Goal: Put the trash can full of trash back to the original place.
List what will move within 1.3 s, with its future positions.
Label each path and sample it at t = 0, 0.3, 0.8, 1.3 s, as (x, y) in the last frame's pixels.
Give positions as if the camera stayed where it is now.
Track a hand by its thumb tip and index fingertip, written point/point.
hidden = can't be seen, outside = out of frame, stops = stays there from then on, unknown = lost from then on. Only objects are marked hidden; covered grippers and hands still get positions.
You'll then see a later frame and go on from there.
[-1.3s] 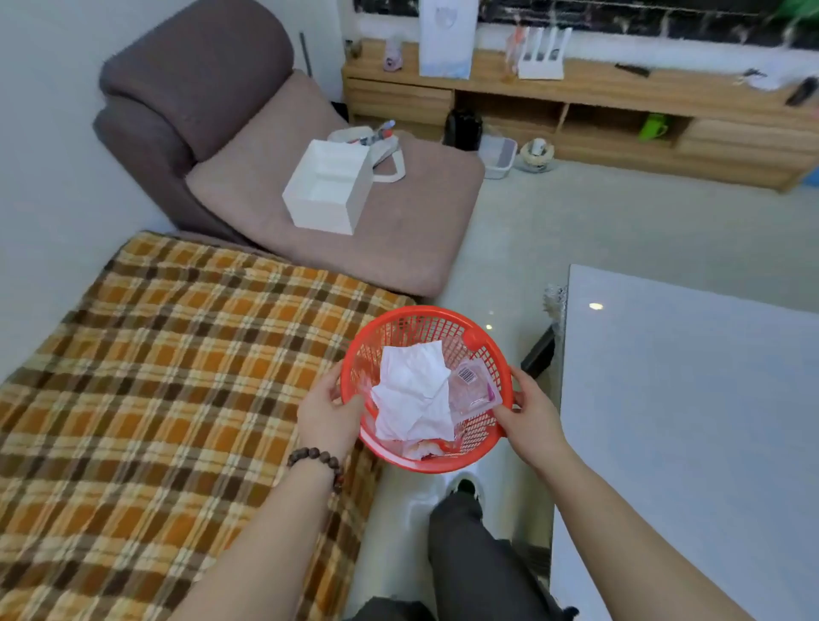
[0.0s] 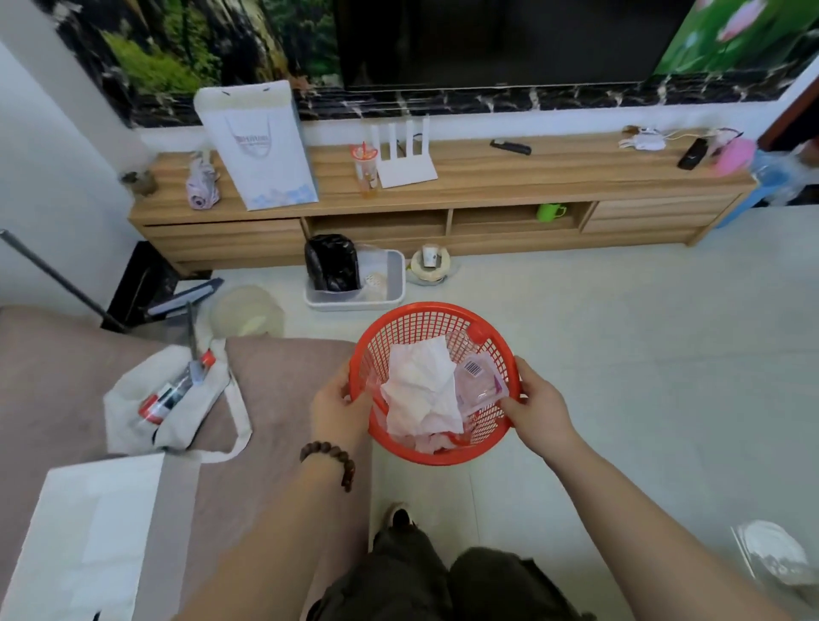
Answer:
red plastic trash basket with tissues: (434, 383) (469, 293) (544, 191) (519, 223)
left hand: (368, 385)/(368, 364) (416, 285)/(418, 271) (507, 193)/(505, 182) (494, 217)/(486, 219)
right hand: (502, 394)/(495, 362) (521, 301)/(522, 279) (581, 187)/(581, 177) (543, 221)/(544, 215)

